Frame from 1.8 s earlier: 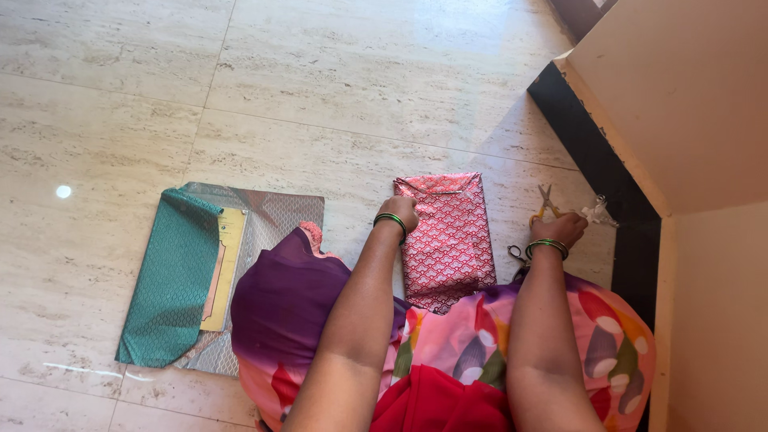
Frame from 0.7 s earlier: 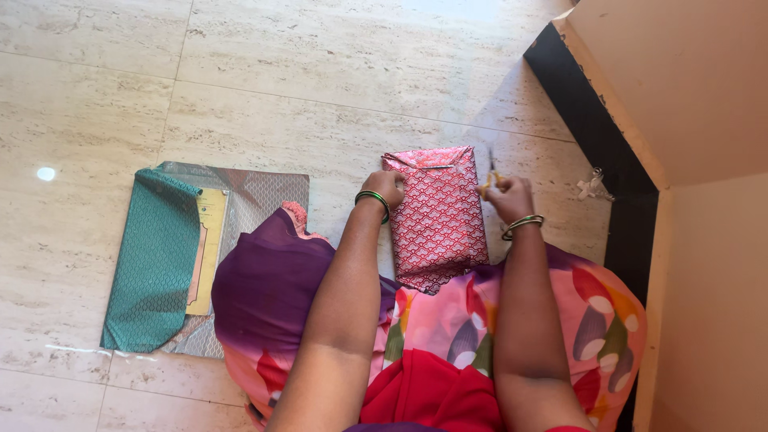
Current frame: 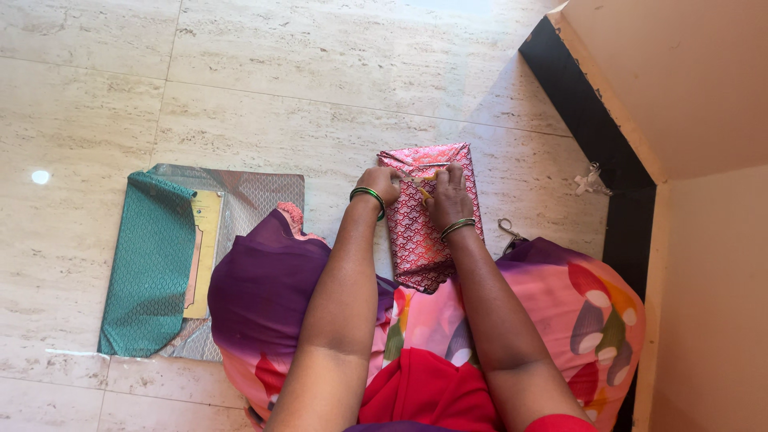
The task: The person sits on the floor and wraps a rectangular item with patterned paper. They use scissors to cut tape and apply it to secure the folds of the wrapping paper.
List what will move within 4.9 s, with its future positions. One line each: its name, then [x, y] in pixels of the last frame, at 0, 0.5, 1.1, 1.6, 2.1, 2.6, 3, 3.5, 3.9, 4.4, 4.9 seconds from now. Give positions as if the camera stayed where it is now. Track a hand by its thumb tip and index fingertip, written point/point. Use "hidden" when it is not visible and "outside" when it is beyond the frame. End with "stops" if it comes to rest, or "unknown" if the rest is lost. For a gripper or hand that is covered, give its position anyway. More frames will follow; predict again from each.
yellow-handled scissors: [420, 182] [416, 182] [419, 182] [419, 182] [416, 180] [433, 178] [426, 181] [420, 178] [421, 181] [496, 169] [540, 180]
small roll of clear tape: hidden hidden hidden hidden hidden hidden [395, 189] [396, 190] [393, 187] [396, 186] [421, 213]
left hand: [396, 186]/[399, 176] [393, 188]/[395, 168] [395, 187]/[401, 179] [396, 183]/[401, 178] [396, 183]/[401, 178] [395, 182]/[401, 176] [396, 182]/[400, 176] [396, 184]/[401, 177] [393, 183]/[399, 174] [396, 186]/[408, 168] [416, 222]/[426, 185]
right hand: [427, 200]/[439, 174] [425, 196]/[436, 181] [425, 194]/[436, 182] [424, 194]/[436, 184] [423, 194]/[435, 183] [436, 199]/[451, 169] [438, 193]/[443, 166] [428, 191]/[435, 177] [429, 191]/[437, 180] [477, 191]/[512, 172] [528, 186]/[529, 183]

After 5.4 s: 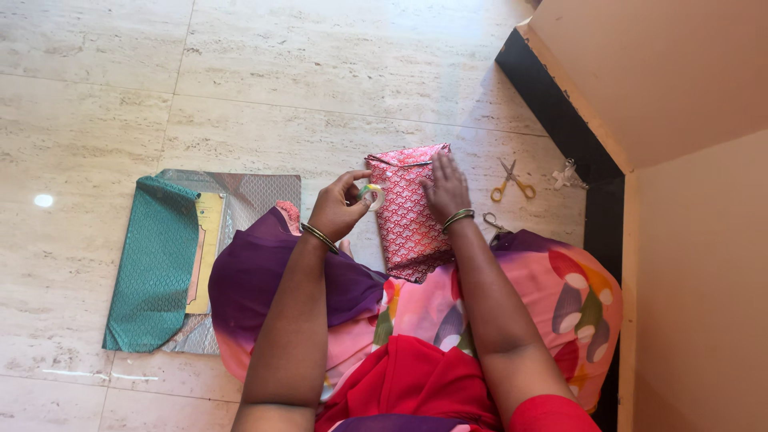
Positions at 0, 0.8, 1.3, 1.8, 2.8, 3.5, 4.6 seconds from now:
small roll of clear tape: [372, 197] [379, 192] [381, 195] [382, 194] [418, 210] [416, 211] [415, 217]
left hand: [371, 199]/[369, 173] [376, 196]/[378, 169] [377, 198]/[379, 171] [379, 198]/[381, 169] [415, 208]/[415, 172] [415, 209]/[412, 182] [416, 217]/[414, 180]
right hand: [422, 178]/[436, 154] [385, 206]/[385, 181] [420, 190]/[438, 168] [449, 184]/[446, 165] [447, 184]/[447, 182] [448, 197]/[447, 179] [451, 180]/[450, 178]

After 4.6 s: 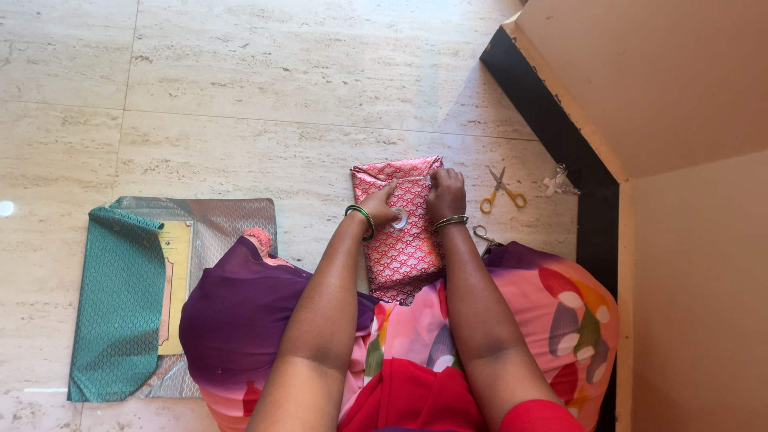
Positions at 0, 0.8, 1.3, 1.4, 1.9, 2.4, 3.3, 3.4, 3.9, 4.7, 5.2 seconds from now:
package wrapped in red patterned paper: [401, 227] [403, 227] [404, 226] [404, 226] [403, 226] [402, 229] [401, 228] [400, 227] [394, 197] stops
small roll of clear tape: [397, 217] [399, 220] [400, 220] [398, 220] [400, 219] [400, 219] [398, 209] [395, 202] [372, 174] [412, 206] [426, 232]
left hand: [399, 217]/[394, 177] [399, 217]/[395, 178] [403, 215]/[394, 179] [403, 216]/[394, 179] [399, 216]/[394, 178] [401, 216]/[395, 179] [405, 205]/[400, 178] [396, 201]/[392, 177] [371, 173]/[356, 149] [410, 210]/[408, 174] [424, 234]/[426, 199]
right hand: [434, 179]/[433, 177] [436, 176]/[435, 175] [436, 180]/[433, 174] [436, 181]/[434, 177] [433, 184]/[431, 185] [435, 207]/[431, 185] [402, 222]/[420, 188] [397, 223]/[417, 187] [390, 190]/[407, 152] [440, 203]/[438, 189] [439, 225]/[433, 217]

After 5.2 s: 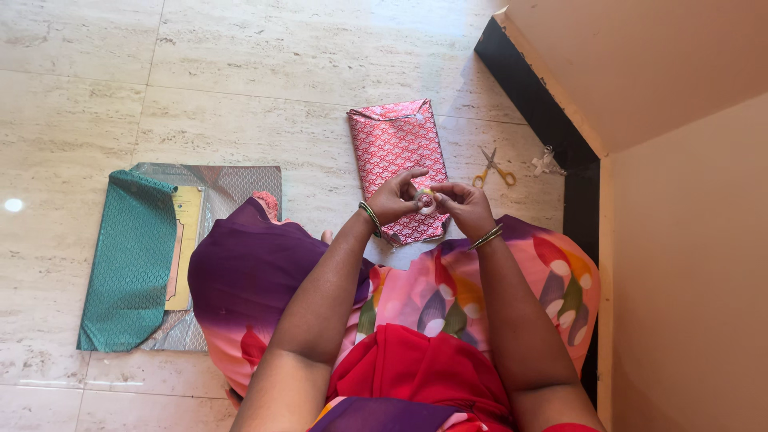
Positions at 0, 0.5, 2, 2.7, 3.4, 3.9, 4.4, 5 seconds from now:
small roll of clear tape: [425, 202] [438, 206] [457, 227] [438, 239] [419, 251] stops
left hand: [423, 205]/[426, 173] [418, 205]/[425, 183] [389, 207]/[381, 202] [387, 206]/[380, 202] [391, 225]/[398, 217] [393, 222]/[397, 214] stops
right hand: [438, 196]/[432, 189] [451, 193]/[451, 193] [456, 216]/[460, 217] [412, 237]/[416, 230] [450, 227]/[445, 226] [404, 225]/[405, 220] [413, 219]/[419, 215] [452, 214]/[457, 204]

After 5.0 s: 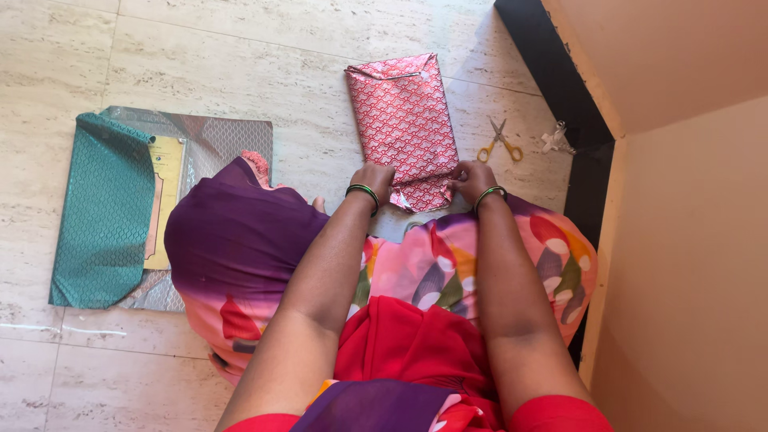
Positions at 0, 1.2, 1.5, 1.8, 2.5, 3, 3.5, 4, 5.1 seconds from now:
left hand: [388, 189]/[389, 182] [388, 193]/[392, 189] [385, 180]/[388, 177] [386, 182]/[387, 178] [385, 176]/[386, 173] [387, 176]/[385, 174] [386, 178]/[385, 175] [384, 179]/[381, 173] [412, 194]/[426, 174]
right hand: [450, 187]/[456, 177] [453, 179]/[446, 177] [453, 171]/[453, 170] [452, 170]/[452, 167] [451, 159]/[449, 154] [447, 155]/[447, 156] stops

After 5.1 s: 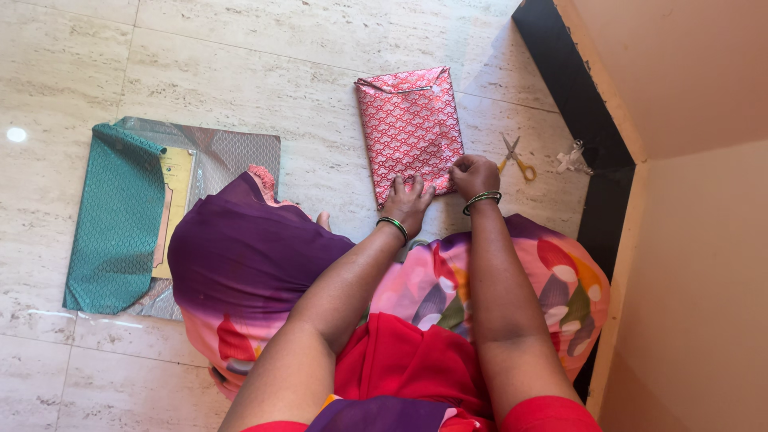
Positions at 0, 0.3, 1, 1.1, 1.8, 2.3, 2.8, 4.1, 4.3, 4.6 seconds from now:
left hand: [419, 204]/[434, 184] [432, 217]/[444, 185] [433, 222]/[444, 186] [432, 222]/[444, 187] [434, 217]/[446, 184] [432, 216]/[445, 185] [431, 215]/[444, 183] [430, 214]/[443, 180] [430, 209]/[441, 179] [431, 205]/[441, 179]
right hand: [451, 168]/[455, 167] [452, 168]/[454, 167] [479, 151]/[482, 153] [483, 153]/[490, 154] [471, 169]/[473, 166] [452, 172]/[454, 170] stops

